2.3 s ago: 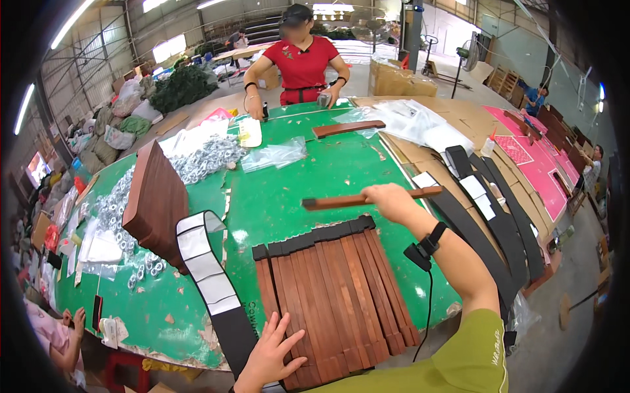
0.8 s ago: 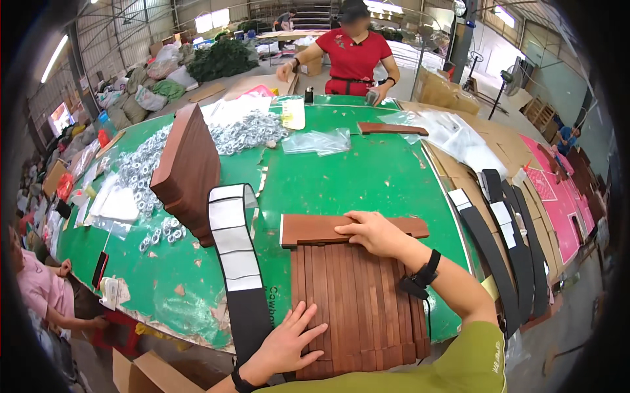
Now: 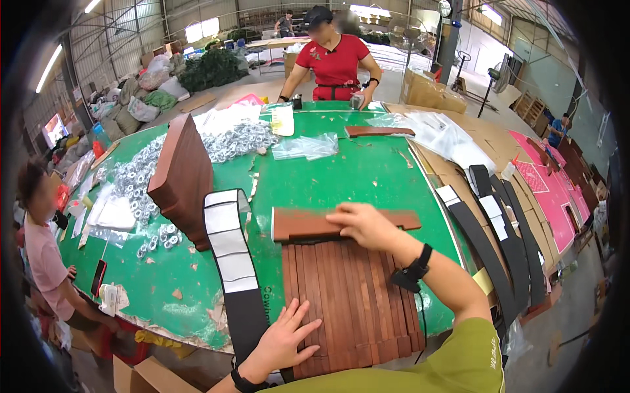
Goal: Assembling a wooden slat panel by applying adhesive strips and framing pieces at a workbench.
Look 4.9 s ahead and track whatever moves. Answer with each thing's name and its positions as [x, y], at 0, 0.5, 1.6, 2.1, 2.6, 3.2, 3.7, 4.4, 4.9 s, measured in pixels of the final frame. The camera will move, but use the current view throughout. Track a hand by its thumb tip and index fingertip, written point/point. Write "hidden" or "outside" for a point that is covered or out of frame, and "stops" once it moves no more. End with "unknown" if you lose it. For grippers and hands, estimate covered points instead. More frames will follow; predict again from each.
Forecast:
single wooden slat with black tip: [345, 223] [367, 195] [425, 230] [459, 212] [454, 234] [489, 228] [413, 279] [409, 270] [402, 260]
row of wooden slats: [348, 303] [348, 303] [348, 303] [348, 303] [348, 303] [348, 303] [352, 301] [342, 279] [337, 268]
left hand: [316, 349]/[319, 324] [314, 347]/[317, 323] [313, 345]/[318, 322] [314, 343]/[317, 321] [313, 344]/[316, 322] [267, 342]/[252, 302] [309, 361]/[286, 317] [312, 356]/[308, 312] [257, 350]/[240, 329]
right hand: [342, 231]/[330, 217] [360, 211]/[350, 195] [432, 253]/[431, 223] [451, 224]/[457, 207] [448, 236]/[457, 218] [503, 213]/[493, 209] [408, 275]/[412, 255] [400, 292]/[412, 256] [446, 301]/[447, 288]

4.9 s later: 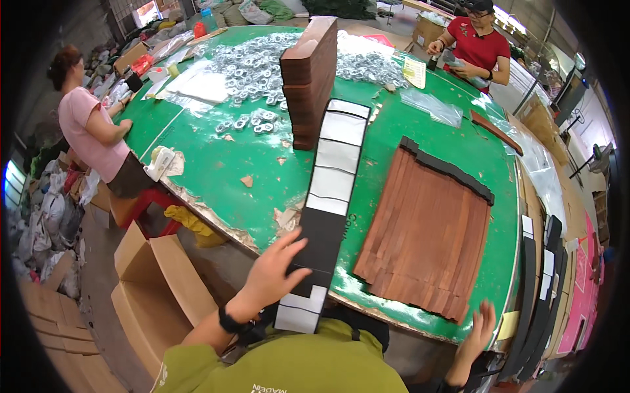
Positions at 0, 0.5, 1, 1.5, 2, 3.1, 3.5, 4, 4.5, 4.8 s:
row of wooden slats: [428, 232] [428, 232] [428, 214] [427, 236] [444, 242] [433, 228] [441, 233] [480, 288] stops
long black adhesive sheet with white backing at both ends: [326, 211] [305, 177] [336, 173] stops
black adhesive sheet with white backing at one end: [544, 293] [544, 293] [544, 293] [544, 293] [544, 293] [537, 296] [567, 303] [486, 296] [413, 291] [400, 304]
left hand: [305, 275]/[303, 245] [273, 261]/[267, 249] [357, 312]/[379, 259] [352, 291]/[376, 255] [389, 312]/[405, 278] [350, 278]/[361, 245] [359, 281]/[372, 249] [416, 326]/[425, 277] [408, 293]/[414, 281] [420, 290]/[421, 278]
right hand: [478, 319]/[485, 308] [353, 356]/[353, 358] [365, 365]/[365, 366] [409, 365]/[410, 360] [421, 318]/[445, 286] [519, 319]/[536, 314] [551, 320]/[571, 317] [464, 354]/[516, 327] [455, 303]/[464, 286] [425, 311]/[434, 295]

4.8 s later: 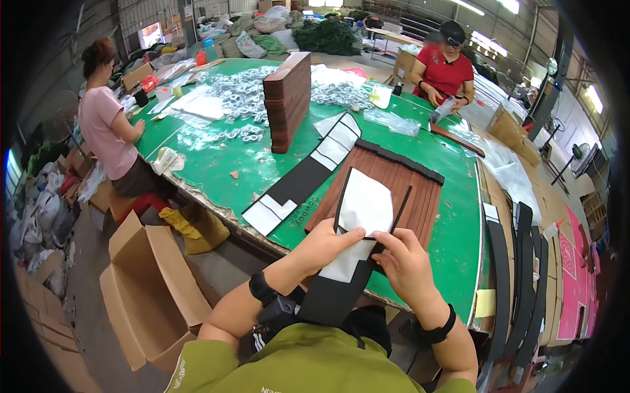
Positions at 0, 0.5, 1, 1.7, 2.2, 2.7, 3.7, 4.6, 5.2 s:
single wooden slat with black tip: [431, 216] [431, 216] [431, 216] [429, 230] [429, 229] [428, 229] [428, 229] stops
black adhesive sheet with white backing at one end: [350, 251] [356, 256] [358, 257] [407, 323] stops
small black adhesive pad: hidden hidden [383, 261] [419, 278] [415, 278] [414, 278] [415, 276] [404, 279] [406, 273]
left hand: [363, 232]/[368, 230] [368, 230]/[371, 237] [371, 231]/[373, 234] [381, 322]/[386, 316] [385, 324]/[388, 314] [386, 327]/[389, 315] [390, 326]/[390, 314] [407, 292]/[395, 284] [404, 283]/[395, 280]
right hand: [375, 258]/[376, 236] [382, 260]/[382, 239] [391, 265]/[396, 257] [414, 291]/[423, 262] [412, 293]/[418, 260] [411, 291]/[420, 261] [412, 292]/[422, 261] [400, 293]/[411, 260] [400, 291]/[411, 259]

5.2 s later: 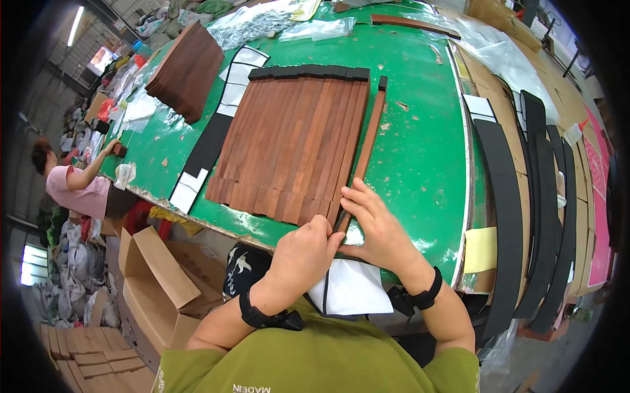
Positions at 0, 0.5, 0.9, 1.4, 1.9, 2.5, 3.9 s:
small black adhesive pad: [342, 223] [338, 227] [336, 229] [345, 229] [348, 227] [349, 228] [339, 235]
right hand: [342, 246]/[343, 203] [343, 247]/[337, 206] [346, 245]/[340, 201] [348, 242]/[353, 216] [347, 242]/[353, 216] [346, 243]/[349, 214] [351, 245]/[339, 205]

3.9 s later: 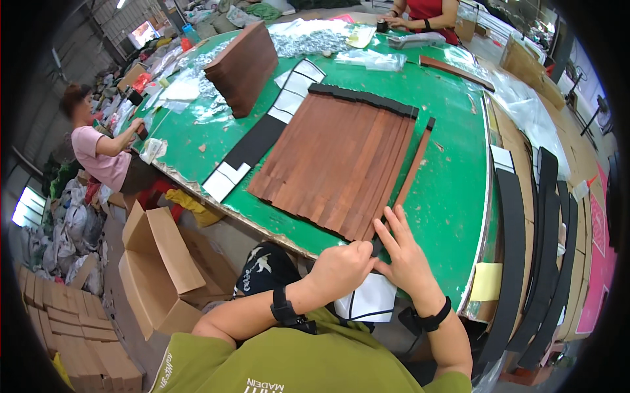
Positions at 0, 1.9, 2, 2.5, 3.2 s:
black adhesive sheet with white backing at one end: [362, 299] [318, 211] [322, 203] [345, 313] [351, 316]
small black adhesive pad: [377, 247] [360, 227] [360, 227] hidden hidden
small black adhesive pad: hidden hidden [310, 247] [395, 235] [385, 237]
left hand: [373, 261]/[361, 256] [310, 197]/[322, 197] [306, 192]/[312, 186] [352, 294]/[351, 278] [359, 294]/[362, 278]
right hand: [376, 262]/[375, 222] [329, 249]/[321, 232] [322, 265]/[312, 259] [389, 250]/[399, 215] [383, 255]/[389, 219]

